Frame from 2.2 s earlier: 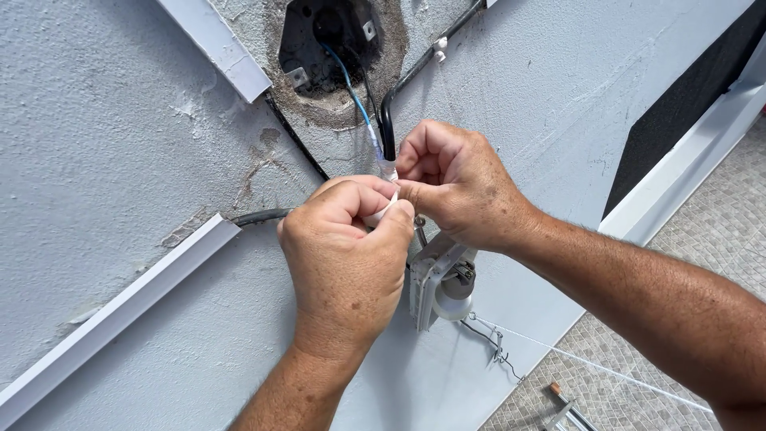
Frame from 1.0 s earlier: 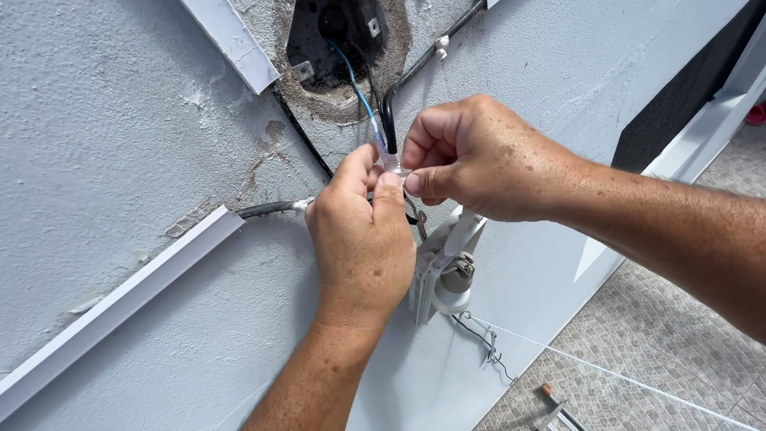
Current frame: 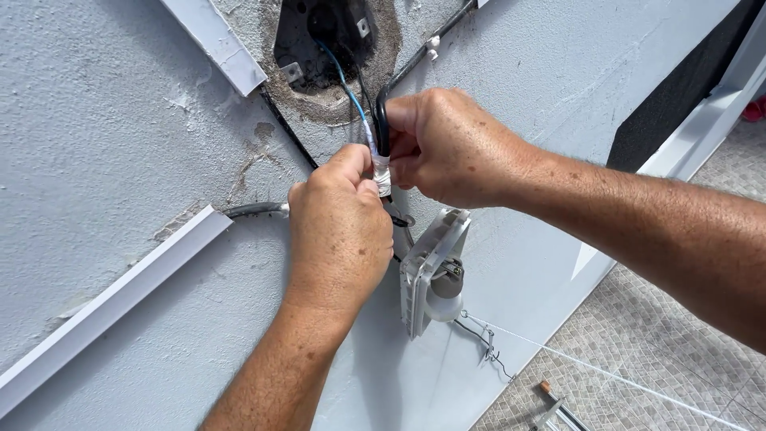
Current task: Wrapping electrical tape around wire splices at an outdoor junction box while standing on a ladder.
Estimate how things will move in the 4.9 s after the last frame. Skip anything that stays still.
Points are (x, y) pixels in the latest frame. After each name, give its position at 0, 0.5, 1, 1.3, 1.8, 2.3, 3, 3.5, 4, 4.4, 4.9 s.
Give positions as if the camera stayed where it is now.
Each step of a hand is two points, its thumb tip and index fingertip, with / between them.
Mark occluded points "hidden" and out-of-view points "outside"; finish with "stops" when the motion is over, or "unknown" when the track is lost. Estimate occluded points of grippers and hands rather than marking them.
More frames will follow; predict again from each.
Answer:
left hand: (363, 188)/(373, 191) (349, 197)/(356, 208) (359, 201)/(349, 208) (364, 204)/(358, 171) (378, 222)/(359, 242) (392, 230)/(394, 243) (425, 217)/(429, 236) (500, 243)/(473, 241) (383, 204)/(376, 186) (376, 206)/(381, 199) (356, 214)/(379, 184)
right hand: (418, 174)/(394, 164) (378, 176)/(409, 157) (381, 185)/(404, 178) (386, 183)/(394, 182) (378, 176)/(413, 189) (373, 176)/(407, 187) (378, 173)/(396, 189) (402, 202)/(413, 186) (415, 184)/(421, 178) (413, 180)/(411, 182) (404, 183)/(406, 181)

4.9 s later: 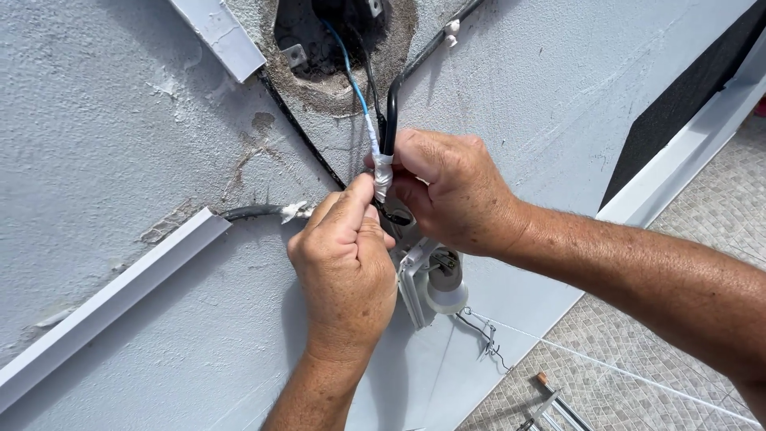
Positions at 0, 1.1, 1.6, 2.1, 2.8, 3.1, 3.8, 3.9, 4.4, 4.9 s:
white electrical tape: (383, 176) (389, 174) (393, 175) (395, 177) (399, 178) (399, 179) (389, 181) (391, 181) (388, 181) (383, 178)
left hand: (358, 218)/(384, 186) (357, 215)/(380, 181) (356, 206)/(360, 204) (382, 218)/(364, 181) (381, 207)/(365, 184) (376, 205)/(370, 198) (349, 216)/(354, 212) (346, 220)/(351, 221) (362, 215)/(345, 230) (365, 234)/(348, 254)
right hand: (410, 183)/(413, 182) (388, 205)/(401, 217) (393, 208)/(395, 206) (393, 209)/(406, 205) (391, 207)/(400, 203) (395, 211)/(400, 203) (392, 212)/(397, 207) (391, 213)/(394, 207) (384, 211)/(384, 198) (386, 197)/(408, 203)

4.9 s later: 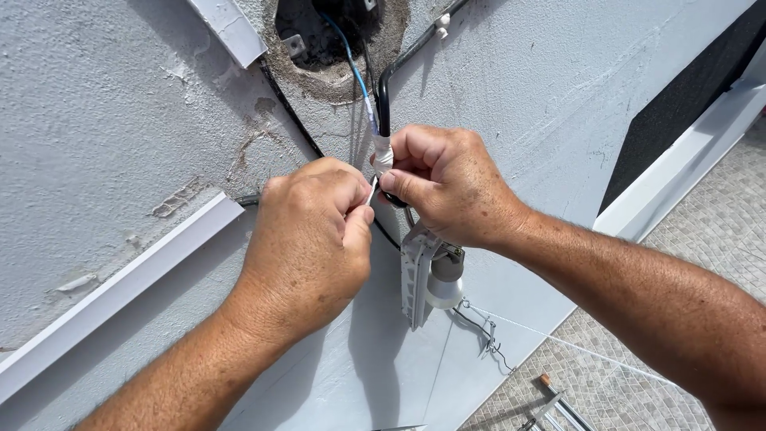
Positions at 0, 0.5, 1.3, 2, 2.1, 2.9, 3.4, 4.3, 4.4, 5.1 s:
white electrical tape: (382, 159) (379, 157) (377, 157) (387, 152) (386, 150) (379, 158) (381, 154) (389, 147) stops
bundle of black and blue wires: (381, 122) (380, 122) (376, 124) (382, 119) (381, 119) (378, 123) (381, 120) (389, 109) stops
left hand: (365, 211)/(348, 227) (387, 197)/(382, 210) (371, 200)/(378, 192) (381, 158)/(387, 170) (383, 156)/(389, 171) (368, 169)/(373, 166) (369, 175)/(374, 167) (358, 162)/(385, 160) (358, 164)/(385, 161) (358, 161)/(378, 171)
right hand: (385, 179)/(406, 184) (387, 177)/(399, 183) (392, 178)/(381, 180) (396, 174)/(398, 168) (389, 172)/(392, 165) (385, 157)/(405, 161) (389, 177)/(379, 179) (397, 168)/(392, 173) stops

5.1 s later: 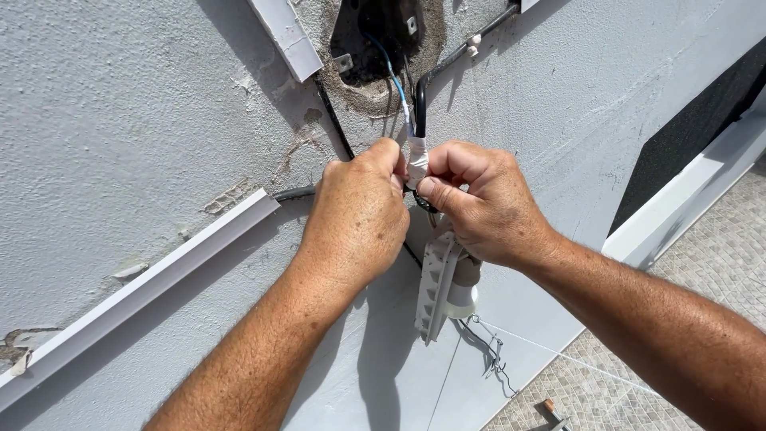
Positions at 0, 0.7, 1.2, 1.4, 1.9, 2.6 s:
left hand: (387, 175)/(405, 185) (400, 182)/(409, 195) (400, 200)/(407, 183) (394, 207)/(404, 194) (388, 223)/(401, 192) (455, 312)/(415, 276)
right hand: (422, 178)/(419, 185) (417, 174)/(419, 189) (425, 175)/(416, 192) (404, 176)/(409, 187) (405, 177)/(428, 188) (410, 170)/(442, 185)

